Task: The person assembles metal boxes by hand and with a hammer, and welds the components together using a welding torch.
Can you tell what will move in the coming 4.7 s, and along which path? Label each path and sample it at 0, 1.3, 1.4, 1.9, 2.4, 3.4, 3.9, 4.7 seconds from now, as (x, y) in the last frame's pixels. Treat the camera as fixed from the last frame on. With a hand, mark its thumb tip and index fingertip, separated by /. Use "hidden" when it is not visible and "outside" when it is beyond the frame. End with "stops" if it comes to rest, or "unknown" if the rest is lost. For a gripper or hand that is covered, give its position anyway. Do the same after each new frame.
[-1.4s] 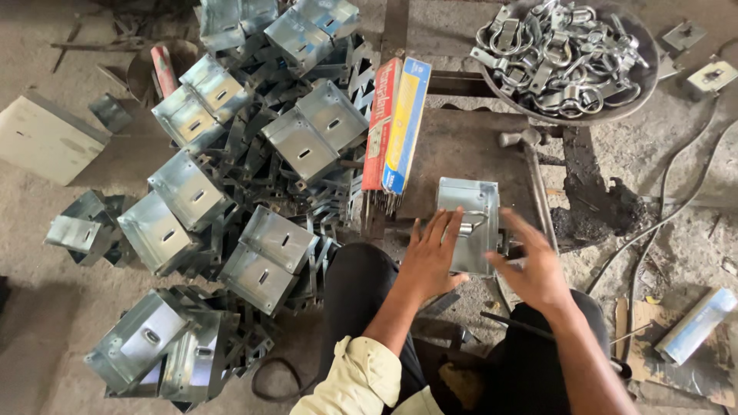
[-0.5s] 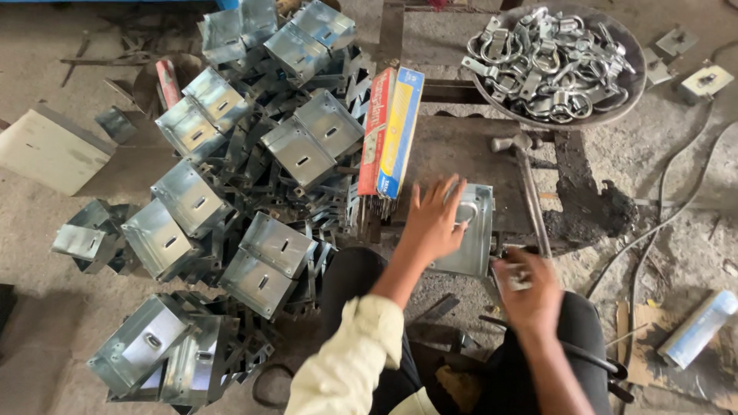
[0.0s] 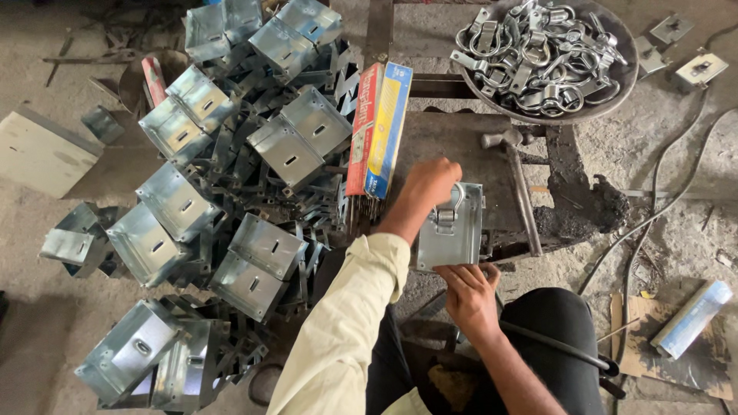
galvanized metal box with slot: (450, 228) (441, 201) (441, 201) (441, 201) (441, 201) (441, 201) (441, 201) (450, 199)
steel ring latch: (447, 207) (471, 257) (475, 245) (570, 150) (593, 52) (593, 79) stops
steel ring latch: hidden hidden hidden hidden hidden (434, 181) (440, 200) (445, 211)
left hand: (443, 187)/(449, 188) (477, 247)/(460, 245) (464, 229)/(464, 234) (375, 166)/(378, 169) (373, 157)/(376, 159) (442, 193)/(444, 181) (443, 214)/(437, 208) (454, 248)/(451, 237)
right hand: (454, 280)/(440, 267) (468, 266)/(477, 246) (478, 257)/(488, 241) (573, 150)/(589, 151) (539, 84)/(558, 69) (451, 217)/(448, 187) (450, 206)/(453, 190) (523, 212)/(537, 206)

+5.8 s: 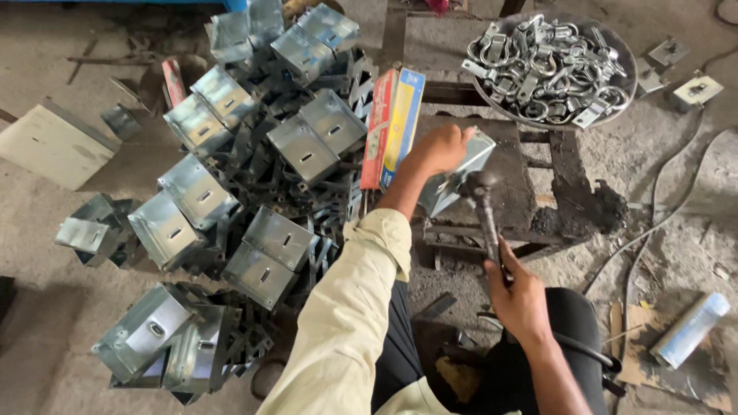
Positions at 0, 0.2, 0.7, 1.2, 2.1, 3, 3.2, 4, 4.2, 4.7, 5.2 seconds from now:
galvanized metal box with slot: (458, 173) (459, 172) (455, 170) (447, 159) (451, 178) (455, 176) stops
ball-peen hammer: (488, 225) (523, 212) (496, 215) (524, 228) (508, 195) stops
welding electrode holder with cable: hidden hidden hidden hidden (681, 351) (686, 317) (616, 278) (535, 265) (521, 261) (508, 257) (506, 256)
left hand: (468, 128)/(456, 153) (469, 131)/(456, 154) (470, 127)/(457, 153) (430, 124)/(428, 141) (450, 165)/(455, 162) stops
right hand: (495, 259)/(510, 233) (511, 258)/(526, 232) (502, 259)/(513, 235) (520, 269)/(530, 243) (659, 311)/(660, 325) (700, 288)/(723, 293) (585, 275)/(656, 274) (500, 273)/(560, 268) (487, 271)/(546, 259) (474, 270)/(533, 255) (475, 269)/(530, 251)

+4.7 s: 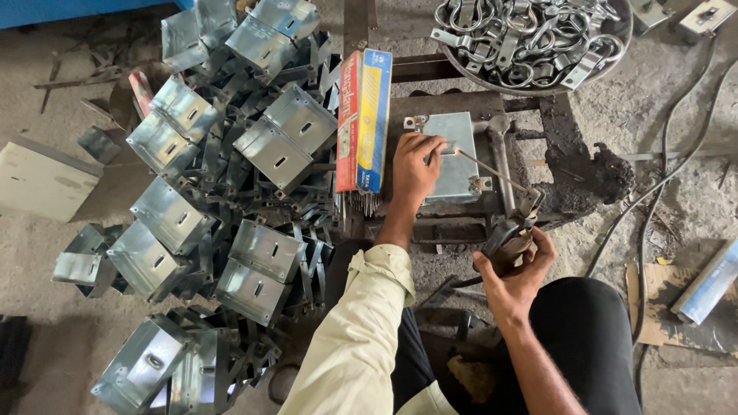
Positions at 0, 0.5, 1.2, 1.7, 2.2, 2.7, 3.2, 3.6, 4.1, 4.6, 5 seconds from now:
welding electrode holder with cable: (510, 236) (508, 236) (504, 232) (532, 233) (505, 234) (501, 233) (508, 232) (502, 238) (494, 238) (491, 244) (666, 287)
right hand: (474, 255)/(536, 231) (475, 254)/(533, 228) (474, 251)/(529, 224) (493, 247)/(556, 228) (472, 255)/(531, 229) (467, 255)/(525, 226) (478, 250)/(526, 230) (466, 255)/(527, 234) (456, 256)/(513, 230) (461, 258)/(507, 234) (672, 285)/(706, 272)

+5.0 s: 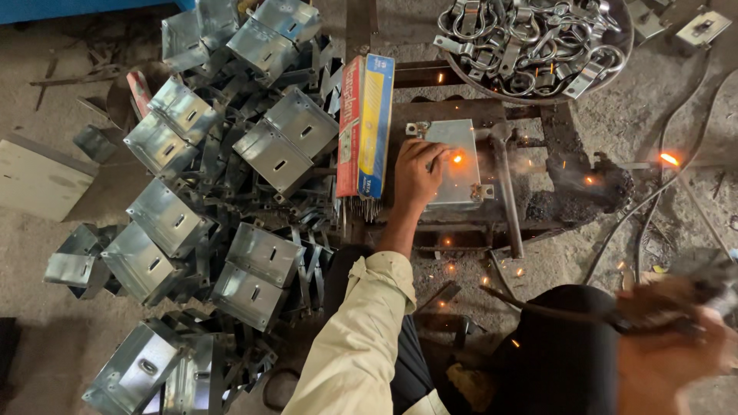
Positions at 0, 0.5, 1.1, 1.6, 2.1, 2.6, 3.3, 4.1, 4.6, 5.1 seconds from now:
galvanized metal box with slot: (450, 164) (458, 163) (452, 154) (476, 212) (465, 215) (454, 218) (452, 215) (465, 184) (448, 152) (448, 152)
steel ring latch: hidden (461, 157) (454, 146) (474, 195) (464, 224) (449, 236) (448, 232) (453, 175) (447, 145) (447, 145)
ball-peen hammer: (507, 184) (507, 184) (507, 184) (507, 184) (509, 181) (512, 178) (512, 254) (531, 160) stops
welding electrode holder with cable: (675, 302) (686, 326) (696, 347) hidden hidden hidden hidden hidden hidden hidden
left hand: (444, 153)/(449, 147) (470, 201)/(419, 180) (477, 192)/(412, 182) (418, 243)/(486, 245) (411, 246)/(477, 247) (414, 249)/(479, 252) (415, 249)/(480, 258) (453, 238)/(408, 191) (392, 182)/(374, 152) (489, 303)/(496, 294)
right hand: (681, 300)/(716, 288) (629, 353)/(627, 359) (675, 327)/(686, 331) (509, 242)/(536, 210) (470, 236)/(491, 208) (513, 231)/(533, 213) (526, 302)/(540, 271) (583, 223)/(588, 218) unknown

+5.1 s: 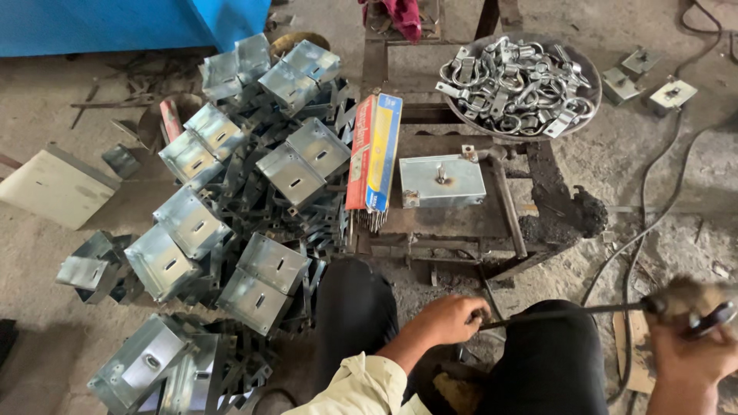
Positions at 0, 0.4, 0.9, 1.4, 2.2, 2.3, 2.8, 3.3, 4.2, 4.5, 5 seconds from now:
welding electrode holder with cable: hidden (538, 232) (505, 207) (525, 210) (499, 234) (496, 232) (501, 242) (488, 244) (491, 237) (491, 236) (497, 236)
left hand: (478, 320)/(485, 312) (456, 319)/(461, 312) (446, 320)/(449, 305) (444, 325)/(442, 310) (447, 331)/(447, 315) (447, 332)/(447, 316) (444, 337)/(444, 320) (443, 335)/(446, 319) (444, 334)/(442, 320) (445, 335)/(443, 318) (447, 334)/(450, 316)

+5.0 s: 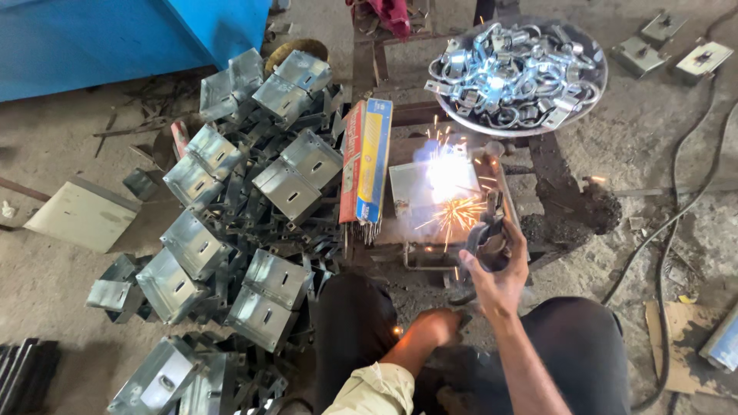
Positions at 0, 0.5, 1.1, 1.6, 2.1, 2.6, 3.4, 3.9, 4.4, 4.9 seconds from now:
welding electrode holder with cable: (489, 239) (467, 244) (439, 252) (413, 259) (415, 258) (423, 255) (419, 262) (421, 263) (462, 282) (678, 347)
left hand: (458, 340)/(460, 320) (463, 336)/(461, 321) (473, 327)/(471, 314) (486, 312)/(484, 291) (489, 309)/(487, 282) (489, 306)/(484, 278) (476, 299)/(479, 276) (444, 277)/(465, 264) (487, 314)/(486, 300) (404, 231)/(377, 174)
right hand: (464, 253)/(507, 221) (487, 248)/(522, 219) (421, 283)/(453, 234) (416, 286)/(407, 246) (416, 286)/(408, 243) (419, 286)/(426, 239) (421, 289)/(412, 249) (423, 288)/(414, 248) (447, 290)/(476, 256) (729, 348)/(694, 323)

